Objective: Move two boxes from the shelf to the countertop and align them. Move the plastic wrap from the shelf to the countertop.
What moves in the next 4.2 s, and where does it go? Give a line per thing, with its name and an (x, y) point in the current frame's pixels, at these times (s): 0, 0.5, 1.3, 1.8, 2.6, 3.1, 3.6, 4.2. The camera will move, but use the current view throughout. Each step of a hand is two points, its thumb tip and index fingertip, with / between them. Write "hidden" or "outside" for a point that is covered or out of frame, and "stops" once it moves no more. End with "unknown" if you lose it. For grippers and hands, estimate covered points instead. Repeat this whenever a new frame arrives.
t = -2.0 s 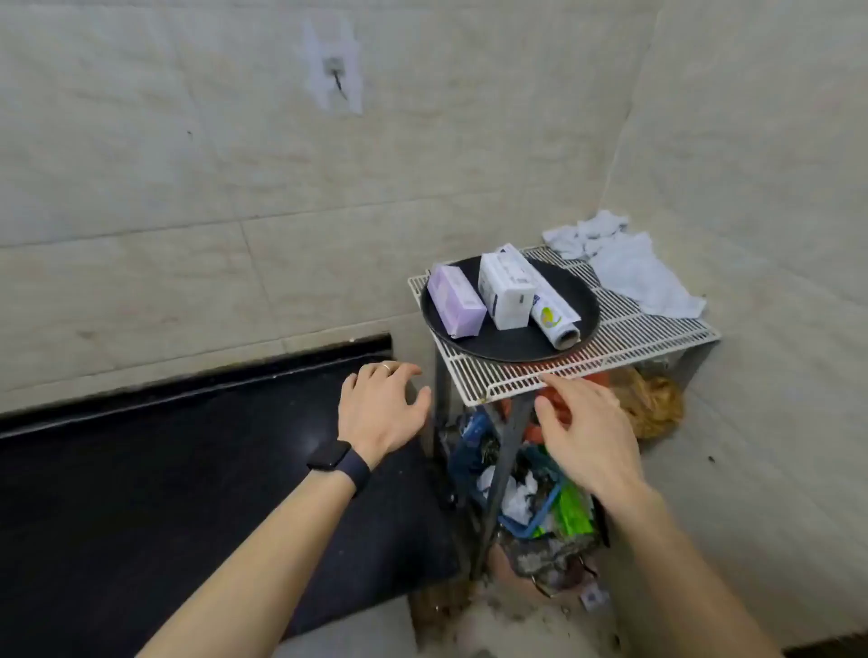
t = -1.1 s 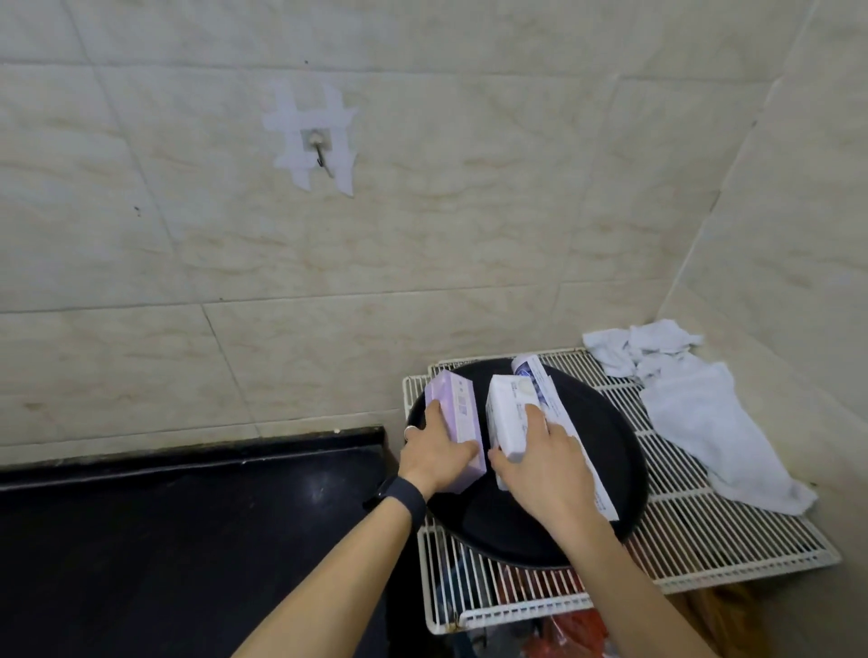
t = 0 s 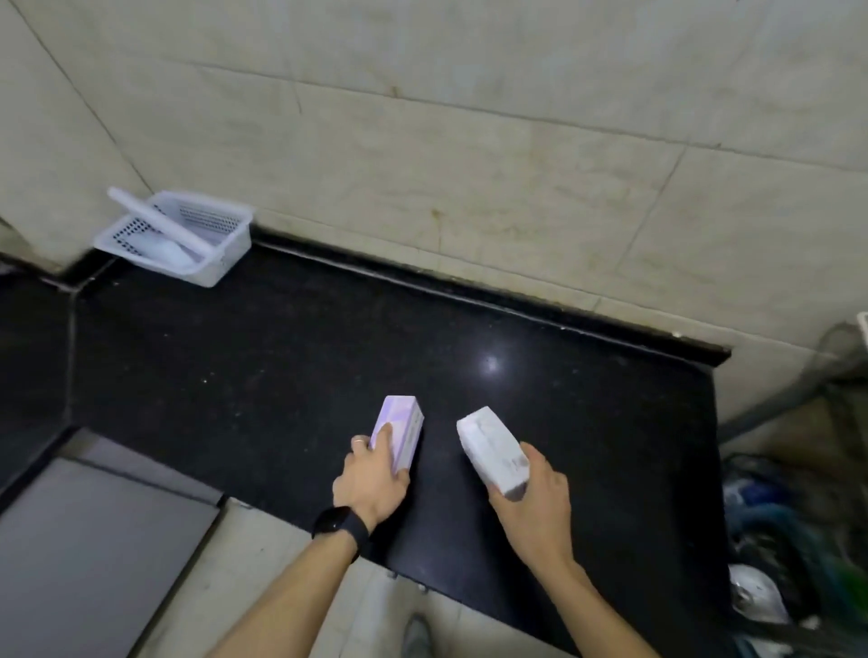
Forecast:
purple cardboard box: (397, 431) (395, 432) (399, 417) (406, 404) stops
white box with gold print: (492, 450) (464, 445) (450, 438) (459, 423) stops
long plastic wrap roll: outside outside outside outside outside outside outside (583, 419)
printed plastic wrap packaging sleeve: outside outside outside outside outside outside outside (590, 420)
left hand: (403, 470)/(388, 429) (394, 494)/(388, 422) (393, 468)/(401, 405) (713, 437)/(726, 385) outside outside outside (475, 442)/(448, 409)
right hand: (494, 488)/(521, 445) (451, 500)/(468, 447) (466, 474)/(466, 431) (834, 491)/(843, 457) outside outside outside (594, 487)/(610, 437)

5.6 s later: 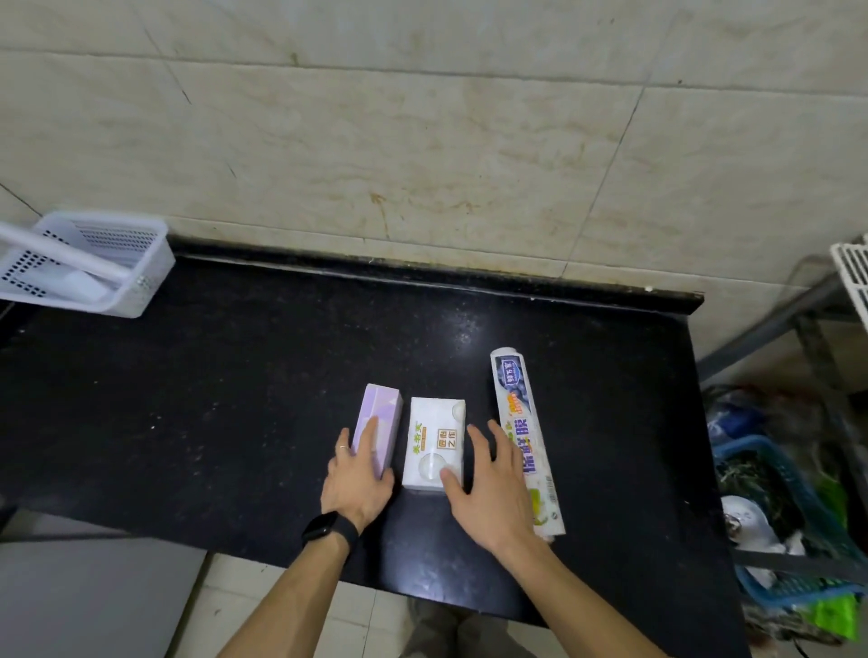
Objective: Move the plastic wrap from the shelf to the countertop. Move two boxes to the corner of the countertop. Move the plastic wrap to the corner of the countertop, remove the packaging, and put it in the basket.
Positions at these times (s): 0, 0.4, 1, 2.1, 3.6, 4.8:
purple cardboard box: (377, 426) (356, 433) (72, 439) outside outside hidden
white box with gold print: (435, 442) (439, 433) (172, 420) (48, 369) (37, 362) hidden
left hand: (388, 469)/(370, 419) (362, 477)/(347, 424) (30, 514)/(29, 441) outside outside (369, 446)/(383, 402)
right hand: (446, 468)/(475, 421) (395, 473)/(443, 413) (95, 495)/(141, 397) outside/(6, 336) outside/(4, 339) (510, 458)/(593, 456)

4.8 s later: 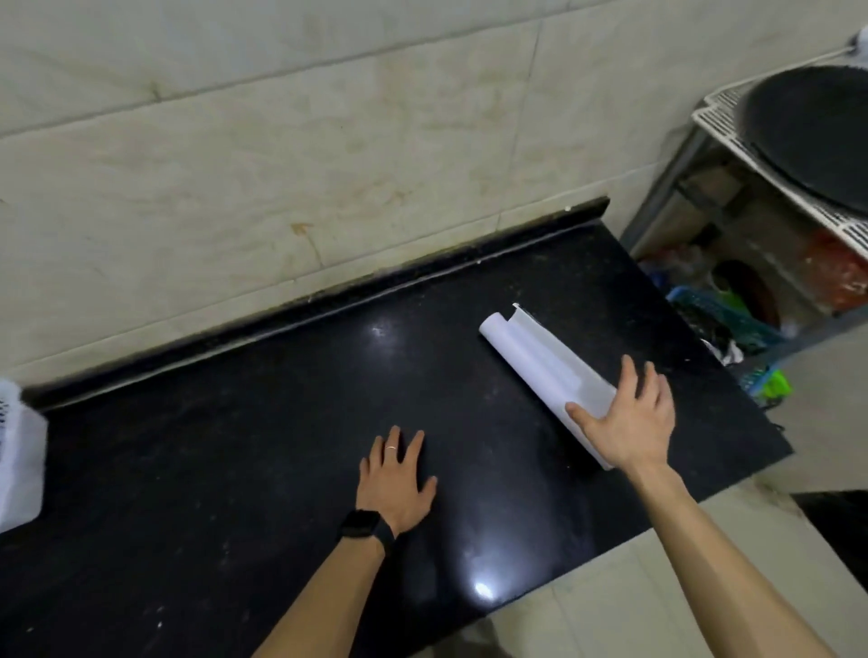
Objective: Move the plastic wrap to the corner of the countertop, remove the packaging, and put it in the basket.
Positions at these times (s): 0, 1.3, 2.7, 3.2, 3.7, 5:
long plastic wrap roll: (542, 380) (403, 459) outside outside outside outside
printed plastic wrap packaging sleeve: (559, 373) (400, 458) outside outside (188, 500) (316, 441)
left hand: (433, 476)/(416, 428) (351, 514)/(354, 499) outside outside outside outside
right hand: (569, 404)/(631, 362) (409, 497)/(414, 460) outside outside (181, 576)/(187, 561) outside

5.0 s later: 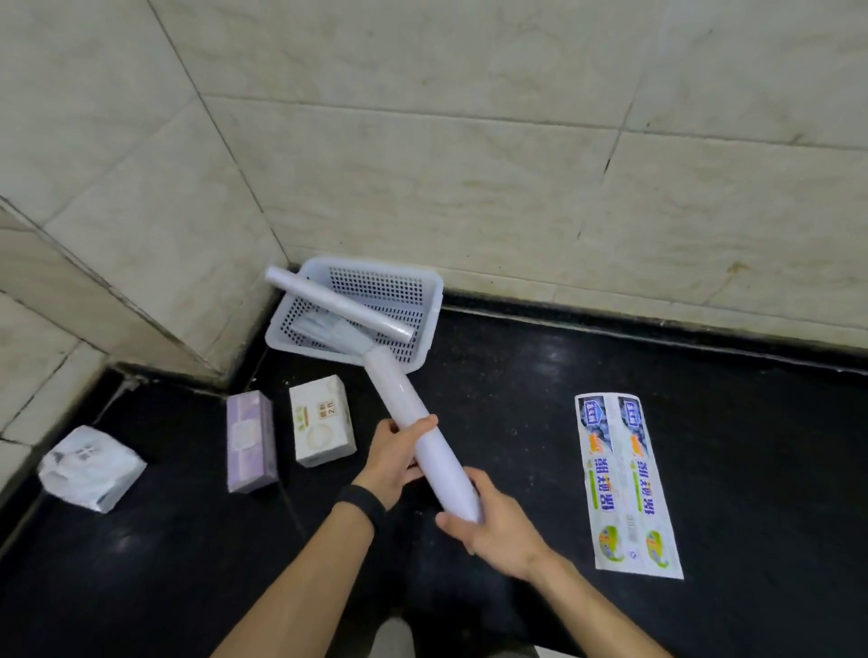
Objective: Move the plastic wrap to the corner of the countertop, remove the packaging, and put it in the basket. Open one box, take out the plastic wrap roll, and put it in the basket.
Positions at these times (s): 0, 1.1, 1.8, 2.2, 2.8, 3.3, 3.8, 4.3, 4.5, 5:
purple cardboard box: (250, 441) (250, 441) (250, 441) (250, 441) (250, 441) (257, 422) (275, 410) (362, 428) (390, 442) (413, 453)
long plastic wrap roll: (423, 434) (316, 359) (317, 292) (318, 294) (334, 291) (352, 297) stops
left hand: (436, 420)/(414, 420) (307, 333)/(300, 338) (296, 353)/(280, 327) (302, 358)/(277, 329) (294, 367)/(280, 329) (268, 429)/(230, 409) (264, 445)/(238, 406) (359, 456)/(338, 404) (392, 456)/(381, 403) (416, 468)/(411, 417)
right hand: (437, 517)/(454, 470) (354, 404)/(362, 368) (355, 325)/(362, 298) (350, 329)/(365, 303) (367, 327)/(380, 295) (335, 367)/(335, 339) (328, 389)/(341, 360) (357, 431)/(370, 402) (385, 459)/(395, 412) (425, 463)/(429, 420)

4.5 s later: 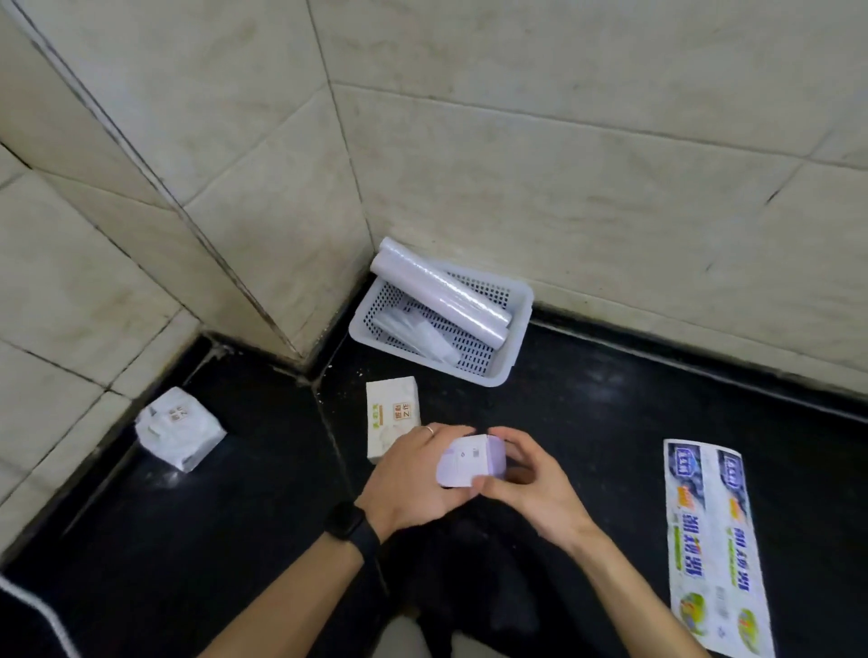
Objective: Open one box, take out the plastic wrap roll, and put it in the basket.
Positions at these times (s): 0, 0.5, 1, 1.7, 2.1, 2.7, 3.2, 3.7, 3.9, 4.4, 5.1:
purple cardboard box: (469, 460) (489, 475) (484, 468) (500, 463) (507, 467) (503, 459) (498, 449) (486, 439) (481, 439) (468, 446) (467, 443)
short clear plastic roll: hidden hidden hidden hidden hidden (533, 465) (545, 456) (553, 454) (550, 457) (548, 472) (558, 472)
left hand: (481, 483)/(472, 423) (505, 500)/(503, 443) (489, 504)/(495, 437) (512, 503)/(520, 435) (535, 501)/(525, 443) (514, 492)/(522, 427) (516, 488)/(526, 423) (520, 484)/(545, 425) (516, 485)/(549, 434) (501, 486)/(528, 438) (497, 483)/(525, 434)
right hand: (475, 486)/(487, 436) (518, 498)/(524, 452) (544, 474)/(542, 452) (567, 474)/(573, 447) (546, 508)/(552, 476) (552, 498)/(545, 494) (550, 468)/(554, 437) (548, 459)/(556, 430) (548, 465)/(548, 463) (555, 472)/(573, 490) (566, 480)/(568, 468)

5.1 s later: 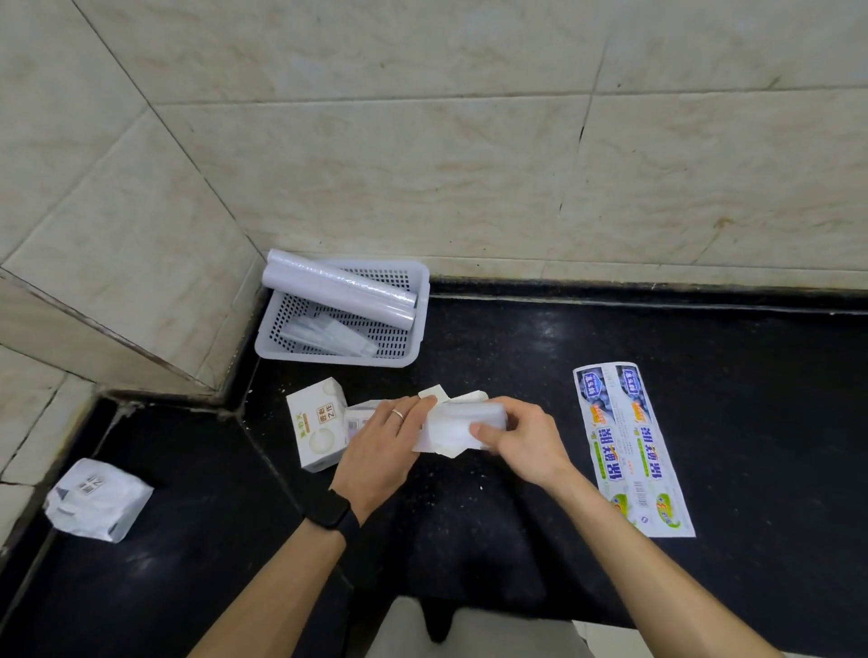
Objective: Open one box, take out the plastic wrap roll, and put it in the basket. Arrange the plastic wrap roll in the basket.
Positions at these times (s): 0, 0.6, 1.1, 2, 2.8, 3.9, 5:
purple cardboard box: (396, 425) (415, 418) (434, 481) stops
short clear plastic roll: (465, 423) (518, 394) (537, 416) (430, 409) (344, 362) (375, 315) (371, 319)
folded clear plastic bundle: (330, 335) (330, 335) (330, 335) (330, 335) (330, 335) (329, 344) (346, 352)
left hand: (417, 451)/(429, 398) (423, 445)/(415, 390) (445, 490)/(463, 430) (407, 414)/(392, 395) (328, 347)/(323, 336) (302, 337)/(312, 340) (323, 347)/(331, 343)
right hand: (473, 428)/(473, 417) (532, 410)/(539, 400) (555, 432)/(558, 421) (458, 411)/(474, 354) (361, 361)/(356, 361) (389, 326)/(390, 319) (387, 331)/(386, 318)

